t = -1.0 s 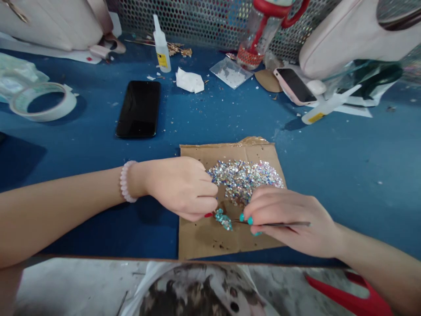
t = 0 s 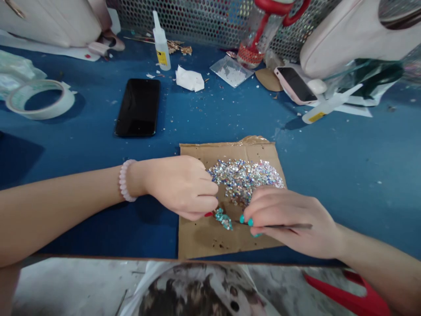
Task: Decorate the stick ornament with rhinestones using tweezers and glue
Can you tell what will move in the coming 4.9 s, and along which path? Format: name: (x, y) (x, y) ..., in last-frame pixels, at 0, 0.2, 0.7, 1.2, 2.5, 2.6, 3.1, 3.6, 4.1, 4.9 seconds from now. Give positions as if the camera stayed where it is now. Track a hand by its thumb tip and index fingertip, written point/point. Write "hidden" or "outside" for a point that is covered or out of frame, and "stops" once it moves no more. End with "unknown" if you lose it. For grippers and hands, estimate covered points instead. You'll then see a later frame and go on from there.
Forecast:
metal tweezers: (273, 226) (274, 228) (273, 229) (273, 227) (274, 232) (273, 232) (274, 220) (265, 211) (263, 210) (259, 215)
right hand: (252, 228)/(252, 232) (254, 231)/(252, 234) (253, 231)/(250, 235) (252, 229)/(250, 233) (251, 232)/(251, 237) (251, 231)/(251, 236) (253, 220)/(250, 222) (249, 212)/(247, 218) (247, 211)/(247, 217) (244, 216)/(244, 221)

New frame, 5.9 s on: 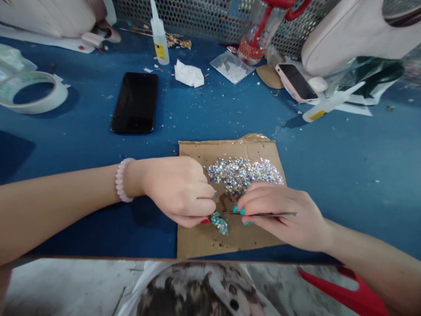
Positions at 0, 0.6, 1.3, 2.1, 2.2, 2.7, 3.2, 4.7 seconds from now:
metal tweezers: (260, 214) (272, 220) (273, 235) (272, 235) (273, 236) (272, 237) (273, 235) (276, 246)
right hand: (244, 215)/(244, 223) (251, 221)/(250, 227) (251, 239)/(250, 241) (250, 237)/(249, 239) (250, 239)/(249, 240) (251, 239)/(249, 242) (254, 240)/(250, 241) (252, 245)/(252, 247)

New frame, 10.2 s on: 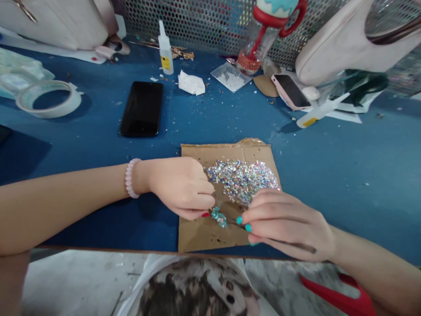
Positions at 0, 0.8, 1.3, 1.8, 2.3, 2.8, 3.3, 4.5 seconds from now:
metal tweezers: (273, 238) (271, 187) (286, 194) (292, 201) (284, 205) (284, 206) (286, 207) (283, 212)
right hand: (252, 234)/(249, 237) (258, 191)/(255, 193) (265, 201)/(262, 200) (269, 210)/(266, 212) (267, 208)/(269, 214) (266, 209)/(269, 214) (265, 210)/(270, 215) (267, 212)/(262, 215)

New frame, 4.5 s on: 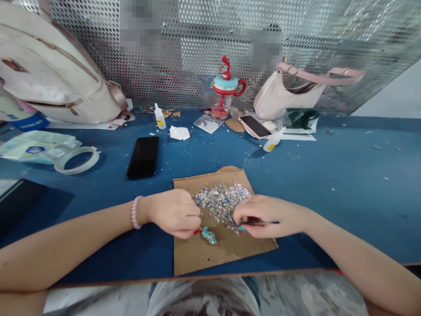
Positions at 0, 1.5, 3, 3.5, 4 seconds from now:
left hand: (198, 227)/(187, 225) (199, 227)/(187, 225) (200, 231)/(203, 227) unknown
right hand: (247, 225)/(243, 229) (247, 227)/(247, 235) (241, 232)/(237, 234) (244, 231)/(240, 233) (243, 229)/(241, 233)

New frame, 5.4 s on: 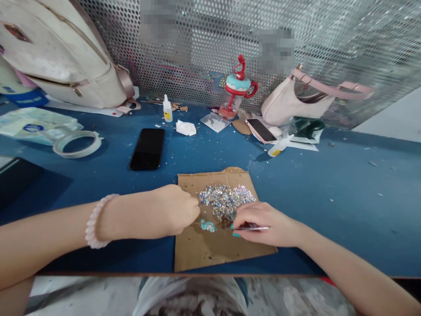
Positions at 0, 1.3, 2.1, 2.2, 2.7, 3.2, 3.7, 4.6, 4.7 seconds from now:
metal tweezers: (250, 228) (249, 229) (249, 229) (249, 229) (249, 229) (249, 229) (249, 228) (245, 237) (244, 237)
right hand: (235, 231)/(237, 234) (236, 232)/(238, 235) (236, 230)/(238, 235) (236, 230)/(238, 235) (235, 230)/(239, 236) (235, 229)/(238, 235) (235, 230)/(238, 236) (231, 240)/(233, 243) (231, 239)/(232, 243)

